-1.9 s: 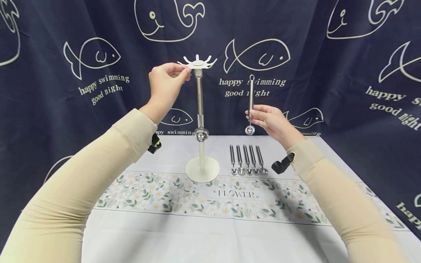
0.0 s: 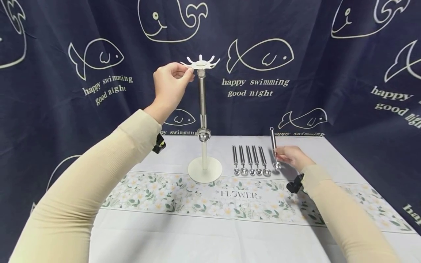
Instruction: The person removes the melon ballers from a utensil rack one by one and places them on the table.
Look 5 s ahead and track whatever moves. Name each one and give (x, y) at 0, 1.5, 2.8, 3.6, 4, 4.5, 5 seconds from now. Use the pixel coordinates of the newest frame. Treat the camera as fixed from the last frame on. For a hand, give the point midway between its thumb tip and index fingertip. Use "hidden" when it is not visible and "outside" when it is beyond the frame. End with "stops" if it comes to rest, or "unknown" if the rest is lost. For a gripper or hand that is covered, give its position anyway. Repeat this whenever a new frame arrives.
small steel melon baller: (275, 149) (272, 160) stops
right hand: (278, 151) (278, 162) (277, 161) (280, 152) (273, 142) (260, 131) (251, 118)

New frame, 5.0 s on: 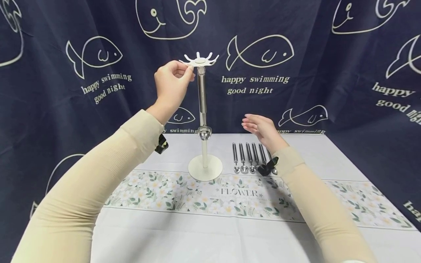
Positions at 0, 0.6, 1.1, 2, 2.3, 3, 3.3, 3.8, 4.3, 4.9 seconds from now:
large steel melon baller: (203, 104) (203, 104) (203, 104) (202, 105) (202, 104) (209, 103) (217, 102) (233, 104) (242, 105) (252, 109)
right hand: (250, 116) (233, 104) (217, 104) (205, 104) (205, 103) (211, 101) (220, 100) (237, 100) (246, 102) (256, 106)

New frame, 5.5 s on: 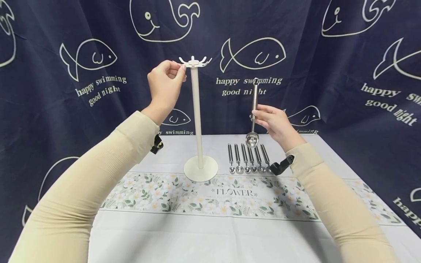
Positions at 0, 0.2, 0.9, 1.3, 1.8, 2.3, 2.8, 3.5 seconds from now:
large steel melon baller: (254, 113) (259, 115) (269, 128) (275, 138) (278, 148) (277, 154) stops
right hand: (259, 109) (264, 111) (274, 123) (279, 134) (281, 144) (280, 149) (280, 152) (279, 153)

